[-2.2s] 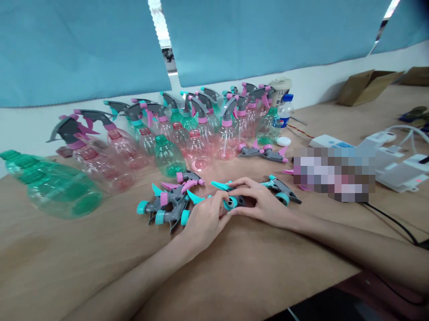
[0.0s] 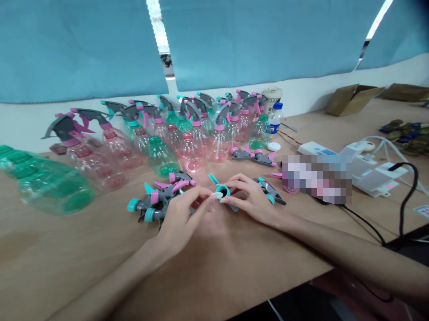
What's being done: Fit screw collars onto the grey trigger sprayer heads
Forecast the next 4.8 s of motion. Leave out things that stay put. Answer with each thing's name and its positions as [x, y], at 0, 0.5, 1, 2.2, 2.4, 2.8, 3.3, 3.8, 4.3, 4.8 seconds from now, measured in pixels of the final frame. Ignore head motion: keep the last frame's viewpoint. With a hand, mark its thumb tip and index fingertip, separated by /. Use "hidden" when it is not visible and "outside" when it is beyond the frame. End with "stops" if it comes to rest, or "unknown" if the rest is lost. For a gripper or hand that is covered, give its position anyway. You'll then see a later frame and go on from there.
grey sprayer head with teal collar: [225, 193] [222, 193] [221, 198] [220, 199] [220, 198] [218, 204] [217, 214] [218, 211] stops
small white gasket: [217, 195] [218, 230] [206, 213] [211, 217] [212, 217] [210, 213] [214, 216] [216, 213] [219, 212] hidden
left hand: [212, 200]/[215, 204] [213, 234]/[215, 236] [206, 216]/[204, 217] [212, 219]/[208, 221] [211, 219]/[208, 221] [207, 216]/[206, 217] [209, 218]/[209, 219] [210, 223]/[217, 222] [215, 228]/[222, 223] [221, 239]/[224, 222]
right hand: [223, 199]/[219, 191] [222, 200]/[220, 194] [219, 207]/[217, 199] [219, 207]/[217, 201] [219, 207]/[217, 199] [219, 214]/[214, 202] [217, 231]/[210, 212] [219, 228]/[212, 208] [220, 223]/[213, 211] [218, 227]/[214, 215]

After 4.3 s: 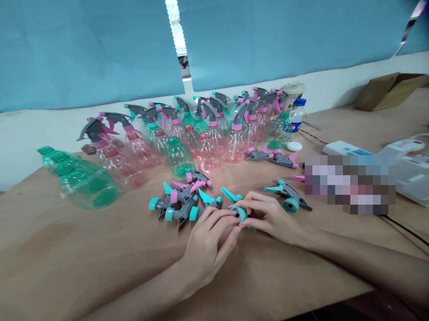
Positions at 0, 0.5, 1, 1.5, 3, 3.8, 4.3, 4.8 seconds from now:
grey sprayer head with teal collar: [241, 212] [242, 212] [241, 212] [242, 214] [185, 228] stops
grey sprayer head with pink collar: [258, 155] [258, 155] [258, 155] [258, 155] [258, 155] [260, 155] [260, 167] [248, 170]
grey sprayer head with pink collar: [284, 160] [284, 160] [284, 160] [284, 160] [284, 160] [285, 157] [299, 168] [319, 184]
left hand: [236, 230]/[243, 225] [241, 242]/[244, 225] [238, 231]/[238, 225] [239, 236]/[240, 225] [230, 227]/[231, 229] [251, 225]/[258, 226] [250, 221]/[256, 224] [251, 220]/[256, 219]
right hand: [240, 225]/[232, 212] [238, 229]/[233, 216] [237, 225]/[235, 216] [235, 227]/[233, 212] [248, 190]/[245, 180] [246, 171]/[251, 159] [269, 191]/[261, 177] [240, 185]/[240, 168]

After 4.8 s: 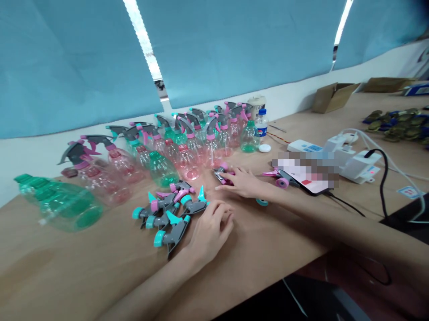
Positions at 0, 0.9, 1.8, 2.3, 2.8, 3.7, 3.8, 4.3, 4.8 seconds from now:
grey sprayer head with pink collar: [224, 175] [221, 186] [206, 216] [204, 214] [210, 213] [207, 212] [207, 212] [209, 208] [213, 204]
small white gasket: hidden hidden hidden hidden hidden [208, 214] [208, 213] [210, 211] [213, 207]
grey sprayer head with pink collar: [278, 178] [246, 193] stops
left hand: [228, 217]/[233, 216] [220, 236]/[227, 235] [207, 218]/[197, 206] [212, 220]/[207, 213] [214, 220]/[209, 201] [209, 223]/[205, 211] [210, 222]/[205, 212] [209, 219]/[208, 209] [213, 225]/[212, 205]
right hand: [219, 189]/[220, 174] [224, 195]/[223, 182] [212, 214]/[207, 215] [214, 228]/[211, 224] [219, 210]/[206, 207] [214, 220]/[199, 210] [214, 220]/[199, 210] [215, 214]/[204, 206] [216, 211]/[209, 205]

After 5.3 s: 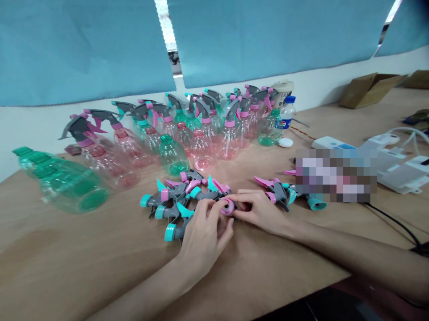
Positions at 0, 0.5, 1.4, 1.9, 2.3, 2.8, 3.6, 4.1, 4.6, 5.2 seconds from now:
left hand: [226, 220]/[229, 204] [227, 215]/[226, 208] [228, 216]/[228, 209] [227, 217]/[228, 202] [225, 220]/[230, 203] [226, 215]/[228, 209] [225, 218]/[222, 217] [227, 219]/[227, 218] [225, 214]/[224, 205] [228, 216]/[227, 200]
right hand: [230, 210]/[222, 206] [230, 212]/[219, 204] [229, 211]/[219, 204] [231, 211]/[219, 199] [229, 210]/[221, 203] [230, 213]/[220, 207] [229, 219]/[219, 211] [228, 209]/[221, 201] stops

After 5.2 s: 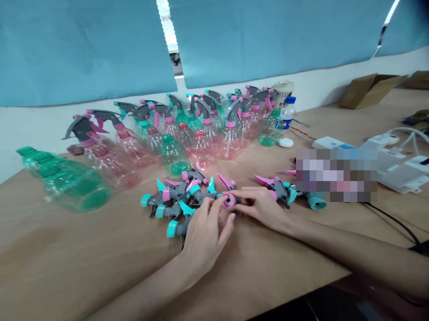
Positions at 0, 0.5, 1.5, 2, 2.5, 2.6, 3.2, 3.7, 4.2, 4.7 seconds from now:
grey sprayer head with pink collar: [231, 200] [230, 204] [230, 207] [229, 208] [228, 209] [228, 209] [229, 210] [229, 202] stops
left hand: [229, 215]/[228, 199] [221, 206]/[225, 205] [224, 210]/[225, 213] [221, 215]/[223, 214] [221, 219]/[225, 215] [222, 219]/[225, 215] [225, 222]/[227, 222] [223, 210]/[218, 210] [229, 212]/[225, 207] [220, 209]/[224, 209]
right hand: [231, 207]/[225, 199] [228, 210]/[220, 200] [226, 213]/[221, 203] [226, 214]/[219, 204] [228, 215]/[220, 206] [228, 215]/[220, 206] [228, 216]/[220, 205] [228, 209]/[224, 201] [232, 209]/[222, 199] [228, 208]/[224, 199]

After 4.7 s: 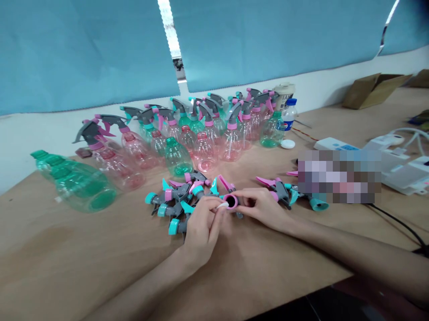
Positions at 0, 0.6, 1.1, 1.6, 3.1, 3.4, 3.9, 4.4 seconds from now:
grey sprayer head with pink collar: [232, 202] [232, 202] [232, 206] [232, 201] [231, 199] [229, 201] [226, 201] [191, 189]
small white gasket: [223, 205] [226, 210] [225, 206] [230, 202] [229, 200] [228, 203] [225, 203] [189, 190]
left hand: [222, 209]/[226, 210] [220, 208]/[229, 207] [223, 206]/[221, 205] [229, 215]/[229, 210] [227, 212]/[230, 205] [230, 213]/[230, 202] [231, 219]/[224, 211] [250, 248]/[244, 250]
right hand: [230, 209]/[226, 199] [230, 211]/[225, 199] [230, 215]/[223, 203] [231, 209]/[225, 200] [232, 206]/[227, 198] [232, 209]/[225, 200] [229, 209]/[223, 199] [190, 201]/[192, 190]

